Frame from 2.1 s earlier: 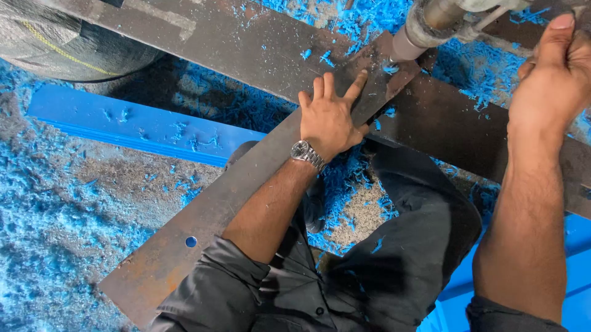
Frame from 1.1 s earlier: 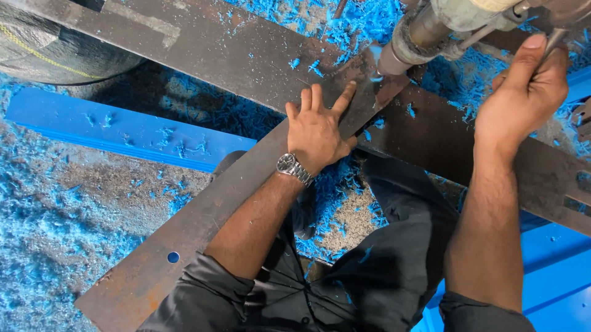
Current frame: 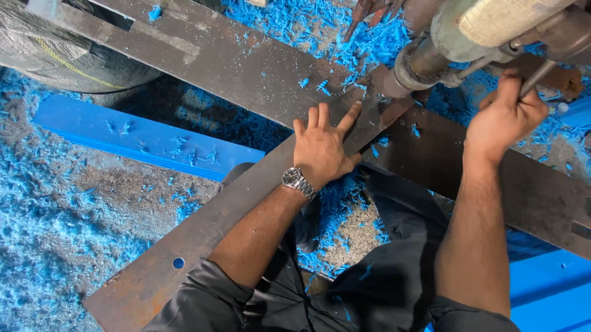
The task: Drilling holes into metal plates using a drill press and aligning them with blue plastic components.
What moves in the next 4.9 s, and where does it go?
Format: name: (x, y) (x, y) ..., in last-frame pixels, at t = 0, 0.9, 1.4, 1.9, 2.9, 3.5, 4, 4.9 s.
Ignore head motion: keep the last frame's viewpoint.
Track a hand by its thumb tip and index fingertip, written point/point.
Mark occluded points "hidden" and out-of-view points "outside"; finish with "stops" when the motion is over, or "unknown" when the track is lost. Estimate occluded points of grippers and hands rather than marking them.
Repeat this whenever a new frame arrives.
rusty metal template plate with two holes: (249, 196) (251, 194) (252, 198) (259, 196) (291, 234) (310, 279) (290, 269) (298, 261)
drill press feed lever: (537, 78) (535, 75) (534, 72) (510, 90) (510, 90) (510, 90) hidden hidden
left hand: (358, 161)/(359, 101) (359, 159)/(358, 99) (359, 160)/(358, 99) (362, 159)/(361, 99) (353, 267)/(403, 235) (353, 331)/(393, 310) (281, 295)/(328, 269) (288, 286)/(332, 273)
right hand: (513, 72)/(493, 84) (513, 69)/(495, 85) (525, 53)/(505, 56) (585, 83)/(589, 78) (428, 224)/(438, 222) (387, 294)/(400, 281) (320, 302)/(333, 257) (346, 281)/(354, 245)

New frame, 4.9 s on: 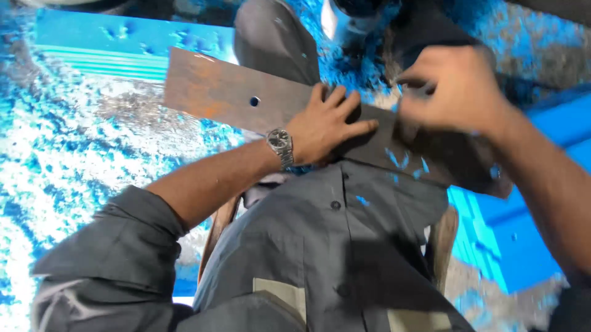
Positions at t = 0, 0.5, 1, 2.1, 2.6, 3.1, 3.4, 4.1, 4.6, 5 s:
rusty metal template plate with two holes: (337, 124) (350, 130) (362, 139) (348, 140) (353, 134) (353, 151) (345, 162) (350, 166) (345, 157) (348, 131)
steel chisel: hidden hidden hidden hidden hidden hidden hidden hidden (401, 69) (485, 122)
blue plastic strip with drilled holes: hidden hidden hidden hidden hidden (356, 125) (342, 138) (350, 144) (361, 132) (365, 132)
left hand: (329, 158)/(374, 124) (328, 157)/(356, 105) (348, 170)/(366, 120) (326, 167)/(352, 120) (335, 168)/(353, 125) (332, 176)/(348, 147) (333, 177)/(350, 161) (341, 181)/(350, 171) (338, 171)/(355, 156) (341, 168)/(362, 124)
right hand: (391, 127)/(394, 92) (387, 148)/(393, 117) (368, 171)/(378, 111) (362, 171)/(360, 115) (371, 134)/(370, 99) (358, 34)/(364, 26) (341, 18)/(346, 10) (364, 44)/(373, 27) (403, 88)/(399, 75) (555, 174)/(513, 138)

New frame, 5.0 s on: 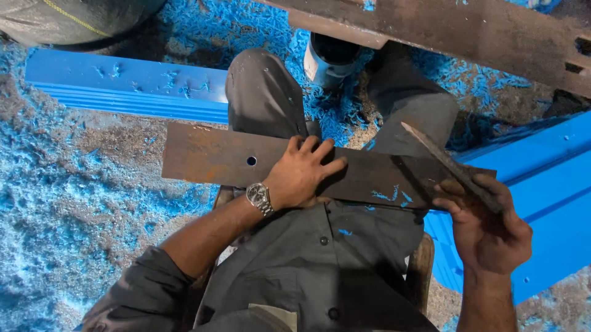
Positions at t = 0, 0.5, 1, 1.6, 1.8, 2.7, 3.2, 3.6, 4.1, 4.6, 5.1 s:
rusty metal template plate with two holes: (331, 172) (342, 152) (354, 146) (354, 152) (354, 152) (352, 162) (351, 159) (348, 156) stops
steel chisel: (451, 166) (411, 228) (409, 223) (407, 227) (411, 227) (400, 232) (404, 229) stops
blue plastic strip with drilled holes: (346, 173) (350, 173) (355, 167) (356, 174) (356, 175) (347, 181) (342, 184) (341, 178) (338, 179) stops
left hand: (326, 205)/(343, 165) (341, 175)/(349, 141) (351, 168)/(353, 137) (348, 175)/(353, 140) (347, 178)/(353, 142) (376, 195)/(401, 143) (382, 189)/(408, 136) (389, 186)/(404, 136) (388, 189)/(403, 137) stops
right hand: (511, 214)/(475, 180) (419, 275)/(431, 241) (410, 250)/(423, 227) (407, 252)/(417, 231) (410, 255)/(421, 233) (398, 255)/(407, 235) (397, 251)/(412, 234) (400, 245)/(414, 229) (396, 246)/(410, 229) stops

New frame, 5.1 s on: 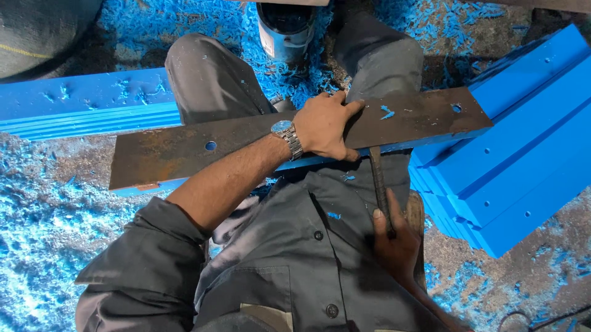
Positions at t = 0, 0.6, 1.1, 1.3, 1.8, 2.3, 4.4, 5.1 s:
rusty metal template plate with two holes: (303, 136) (302, 137) (299, 143) (295, 136) (296, 93) (291, 122) (330, 88) (330, 88)
steel chisel: (380, 190) (378, 189) (371, 193) (385, 211) (407, 130) (328, 53) hidden hidden
blue plastic strip with drilled holes: (303, 162) (303, 163) (303, 173) (298, 161) (298, 161) (298, 161) (336, 170) (495, 155)
left hand: (353, 160)/(359, 102) (350, 159)/(358, 98) (348, 168)/(361, 106) (345, 152)/(352, 101) (352, 77)/(325, 86) (348, 92)/(328, 100) unknown
right hand: (376, 214)/(390, 192) (375, 213)/(387, 190) (373, 206)/(381, 187) (400, 240)/(405, 219) (420, 153)/(426, 138) (332, 62)/(331, 54) (488, 237)/(476, 234) (429, 284)/(421, 282)

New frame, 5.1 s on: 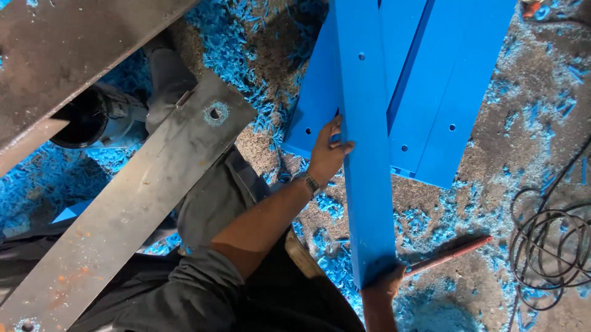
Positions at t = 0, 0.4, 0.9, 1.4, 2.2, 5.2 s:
rusty metal template plate with two holes: (129, 210) (129, 210) (129, 210) (129, 210) (175, 203) outside
blue plastic strip with drilled holes: (365, 129) (322, 101) (315, 69) (248, 93) hidden hidden
plain blue plastic strip: outside outside outside outside outside (226, 234)
left hand: (350, 143)/(338, 117) (332, 152)/(299, 116) (314, 129)/(292, 106) (285, 222)/(285, 201) outside (371, 228)/(348, 182)
right hand: (397, 258)/(387, 262) (353, 236)/(335, 215) (308, 185)/(298, 188) (309, 168)/(304, 166) (225, 178)/(206, 141) (376, 126)/(374, 115)

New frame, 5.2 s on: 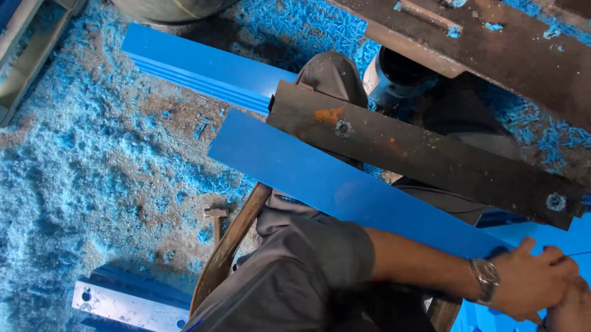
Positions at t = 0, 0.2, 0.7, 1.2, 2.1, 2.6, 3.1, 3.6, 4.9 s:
rusty metal template plate with two holes: (420, 154) (420, 154) (420, 154) (419, 152) (400, 137) (400, 137) (394, 142) (394, 117) (393, 163)
plain blue plastic strip: (379, 198) (358, 217) (358, 204) (379, 209) (379, 209) (375, 195) (381, 201) stops
left hand: (548, 323)/(577, 286) (461, 198)/(465, 173) (250, 115)/(235, 119) (273, 103)/(258, 114) (245, 84)/(249, 92) (243, 108)/(247, 124) (256, 70)/(259, 75) (235, 64)/(235, 52) (215, 82)/(222, 84)
right hand: (584, 277)/(577, 269) (545, 268)/(549, 266) (527, 229)/(521, 240) (549, 217)/(554, 220) unknown

